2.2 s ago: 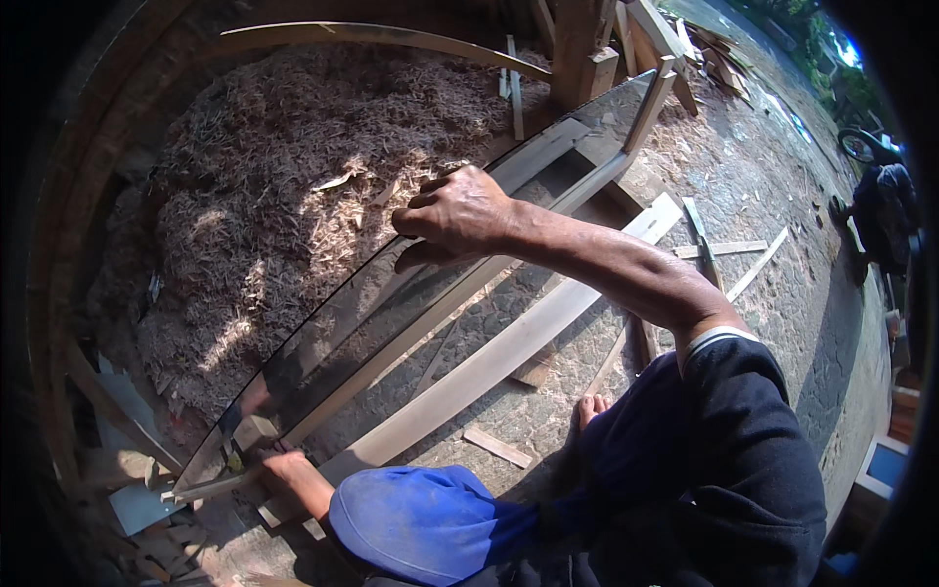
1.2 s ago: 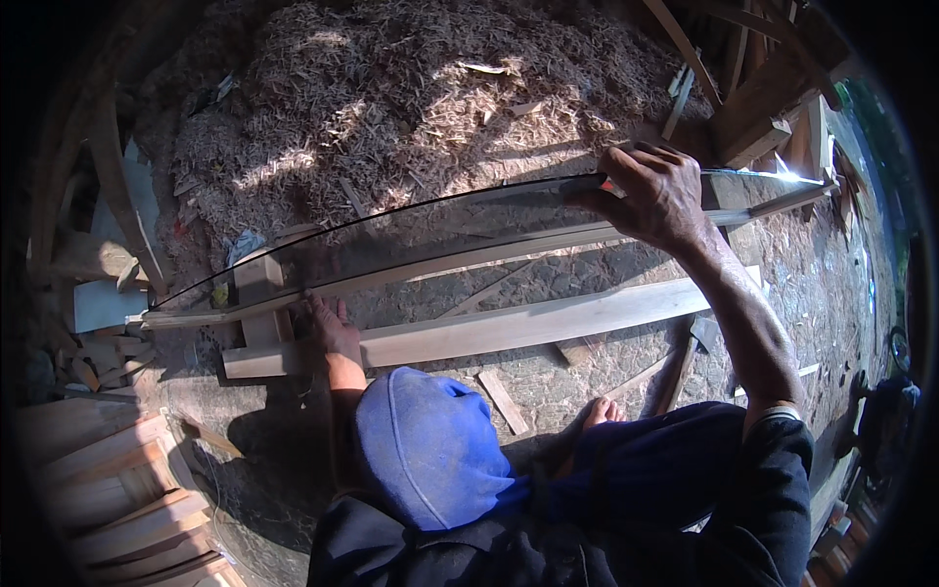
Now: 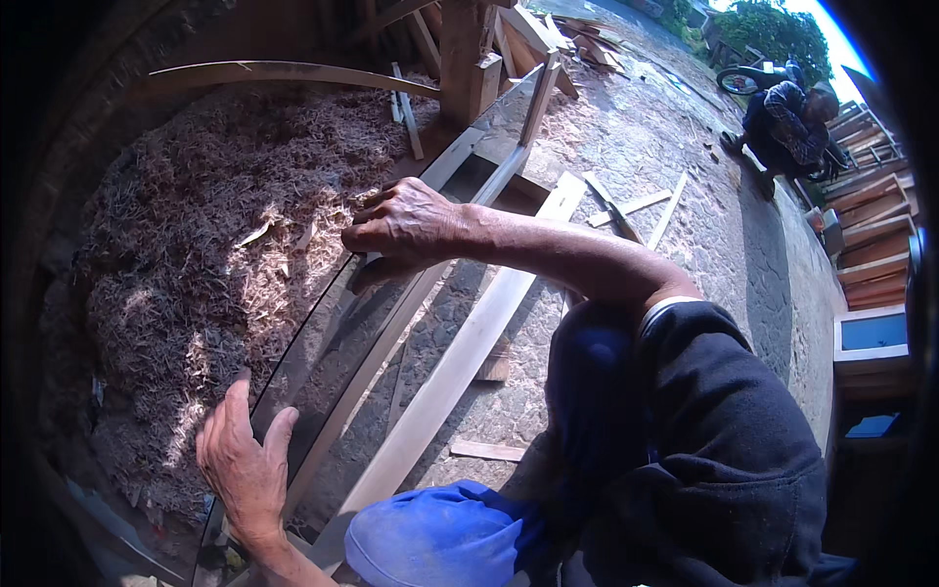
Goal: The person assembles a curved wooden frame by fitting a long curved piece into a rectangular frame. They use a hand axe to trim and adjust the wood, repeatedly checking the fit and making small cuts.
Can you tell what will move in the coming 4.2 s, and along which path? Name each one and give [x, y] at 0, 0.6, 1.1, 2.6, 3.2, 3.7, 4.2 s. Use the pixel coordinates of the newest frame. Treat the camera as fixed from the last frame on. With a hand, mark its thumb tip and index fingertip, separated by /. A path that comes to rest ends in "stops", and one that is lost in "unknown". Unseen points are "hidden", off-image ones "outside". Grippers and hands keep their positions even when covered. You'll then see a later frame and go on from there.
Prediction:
dark tinted glass pane: [359, 316] [402, 250] [420, 228] [423, 212] [412, 213] [411, 211] [408, 205]
U-shaped wooden frame: [396, 326] [396, 326] [401, 303] [436, 257] [396, 290] [398, 287] [401, 283]
left hand: [286, 419]/[240, 381] [280, 391]/[269, 393] [344, 336]/[330, 344] [335, 314]/[322, 332] [323, 320]/[316, 329] [323, 315]/[312, 331] [321, 319]/[312, 336]
right hand: [362, 291]/[369, 243] [418, 236]/[415, 194] [500, 191]/[465, 205] [555, 66]/[535, 72] [479, 197]/[454, 214] stops

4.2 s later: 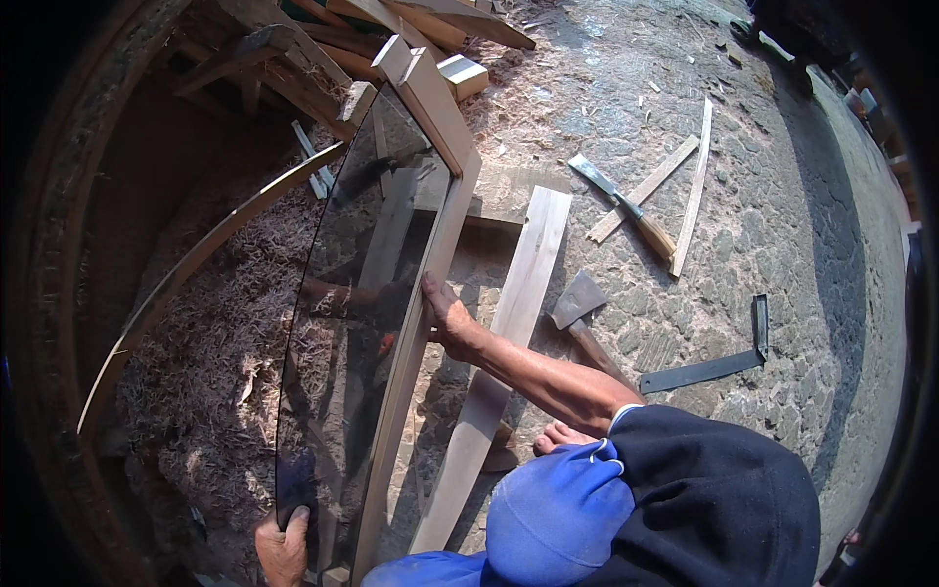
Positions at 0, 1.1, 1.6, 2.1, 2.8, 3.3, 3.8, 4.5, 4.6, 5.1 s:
dark tinted glass pane: [349, 335] [363, 331] [340, 496] [332, 552] [336, 559] [339, 551] [340, 547] [336, 557] stops
U-shaped wooden frame: [409, 349] [417, 341] [433, 391] [433, 391] [370, 554] [373, 542] [374, 531] stops
left hand: [306, 507]/[307, 517] [306, 503]/[307, 513] [320, 472]/[324, 474] outside/[339, 586] outside outside [360, 575]/[373, 549] [361, 583]/[356, 549] stops
right hand: [430, 273]/[415, 281] [434, 258]/[425, 272] [320, 410]/[258, 387] [311, 472]/[284, 469] [316, 515]/[304, 510] [321, 506]/[307, 492] [321, 502]/[308, 490] [312, 517]/[298, 512] stops

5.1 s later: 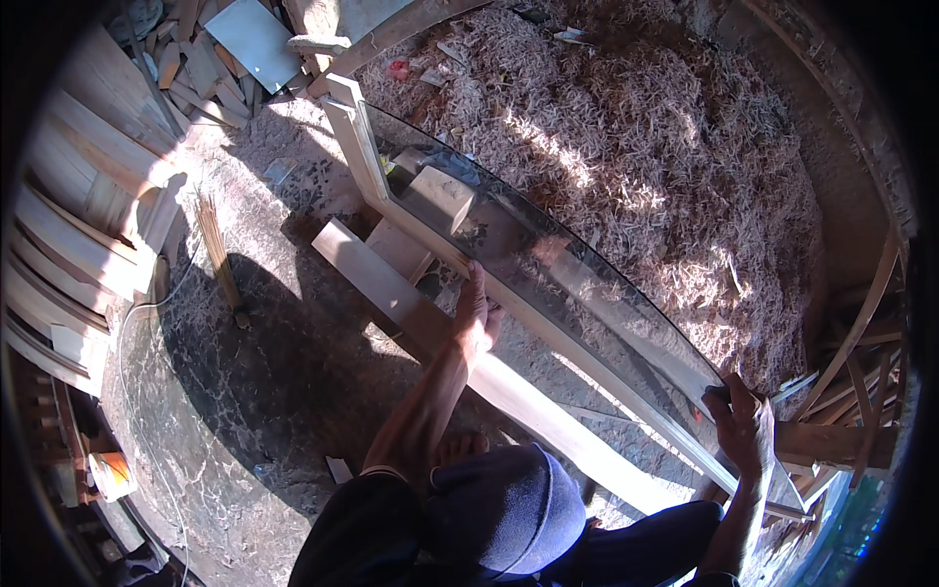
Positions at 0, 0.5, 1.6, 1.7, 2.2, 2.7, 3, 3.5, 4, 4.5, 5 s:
dark tinted glass pane: [558, 282] [555, 283] [544, 269] [553, 277] [662, 389] [706, 406] [721, 425] [708, 398] [662, 378] [550, 271] [549, 274]
U-shaped wooden frame: [536, 320] [535, 317] [541, 319] [541, 319] [541, 319] [541, 319] [541, 319] [706, 459] [642, 403] [532, 313] [526, 310]
left hand: [471, 265]/[491, 263] [443, 258]/[455, 270] [262, 92]/[297, 84] [279, 138]/[303, 147] [620, 332]/[681, 287] [641, 332]/[633, 308] [673, 374]/[669, 335] [649, 347]/[623, 314] [685, 374]/[667, 343] [271, 120]/[322, 86] [326, 102]/[349, 102]
right hand: [709, 398]/[722, 390] [707, 398]/[720, 390] [707, 404]/[718, 398] [704, 401]/[716, 394] [671, 381]/[681, 366] [793, 478]/[791, 455] [793, 545]/[795, 520] [816, 492]/[813, 470] [749, 451]/[785, 412] [722, 422]/[732, 411] [728, 435]/[740, 422]

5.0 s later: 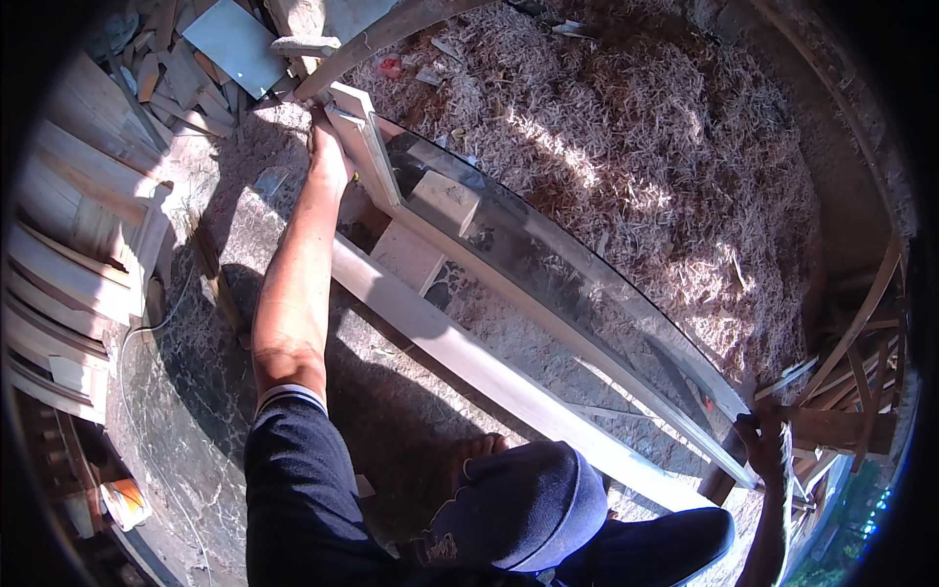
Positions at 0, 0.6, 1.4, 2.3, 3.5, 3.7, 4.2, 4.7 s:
dark tinted glass pane: [558, 276] [570, 280] [577, 285] [577, 280] [699, 399] [712, 410] [724, 422] [728, 424]
U-shaped wooden frame: [536, 313] [548, 314] [548, 319] [557, 315] [591, 351] [591, 351] [591, 351] [686, 425]
left hand: [318, 108]/[343, 107] [477, 258]/[492, 261] [478, 263]/[492, 263] [481, 260]/[498, 263] [601, 391]/[622, 364] [619, 352]/[673, 324] [684, 375]/[687, 355] [659, 416]/[686, 402]
right hand: [737, 428]/[748, 416] [739, 428]/[752, 414] [736, 421]/[749, 405] [737, 422]/[751, 405] [713, 412]/[724, 406] [705, 406]/[718, 396] [801, 505]/[803, 495] [792, 499]/[788, 479]

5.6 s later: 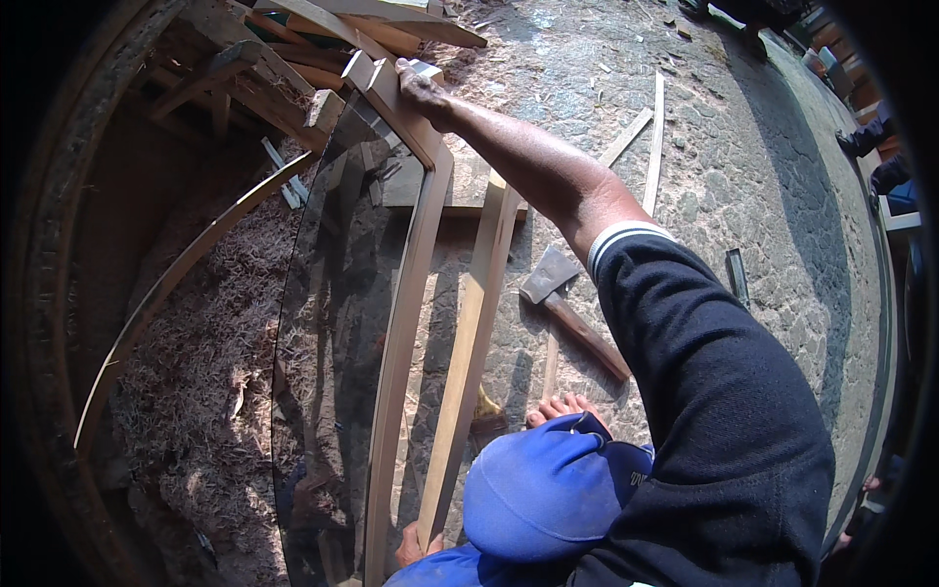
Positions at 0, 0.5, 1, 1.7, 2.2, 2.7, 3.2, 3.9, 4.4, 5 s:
dark tinted glass pane: [337, 330] [334, 330] [331, 330] [332, 330] [355, 315] [334, 314] [339, 306] [344, 324] [366, 439] [366, 439]
U-shaped wooden frame: [399, 338] [398, 339] [397, 340] [398, 340] [399, 344] [398, 337] [400, 333] [401, 342] [412, 368] [412, 368]
long pale wooden plank: [469, 352] [433, 354] [450, 343] [455, 356] [280, 318] [234, 317] [228, 304] [236, 299] [268, 302] [318, 419]
left hand: [441, 540]/[421, 519] [437, 532]/[416, 518] [434, 528]/[413, 516] [447, 522]/[419, 517] [369, 564]/[355, 564] outside/[274, 583] [233, 550]/[235, 557] [252, 554]/[224, 548] [279, 551]/[245, 548] [294, 508]/[269, 526]

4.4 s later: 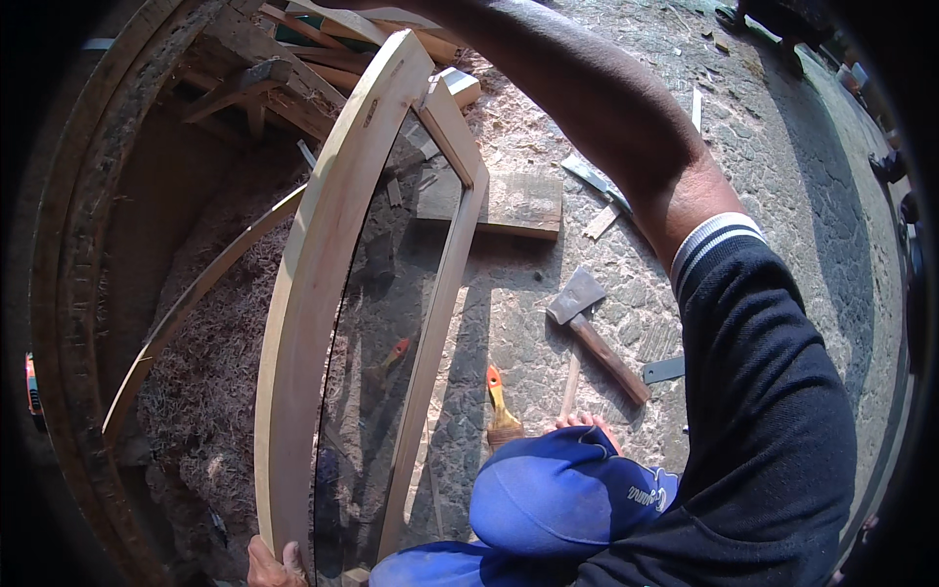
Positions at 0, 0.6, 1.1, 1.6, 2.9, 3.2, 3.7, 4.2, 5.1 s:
U-shaped wooden frame: [428, 352] [428, 352] [428, 352] [380, 573] [414, 466] [428, 442] [439, 421] [442, 360] [451, 340]
long pale wooden plank: [301, 301] [342, 416] [321, 488] [246, 473] [314, 447] [315, 394] [313, 430] stops
hand axe with wooden handle: [591, 333] [591, 333] [591, 333] [591, 333] [591, 333] [591, 333] [591, 333] [595, 311] [476, 8]
left hand: [294, 540]/[261, 535] [314, 502]/[288, 517] outside outside outside outside outside outside outside/[266, 584]
right hand: [313, 46]/[326, 28] [277, 299]/[286, 263] [296, 536]/[255, 495] [262, 563]/[240, 551] [278, 562]/[261, 558] [278, 578]/[265, 581] [540, 351]/[533, 344] [577, 344]/[578, 314] [490, 52]/[476, 33]

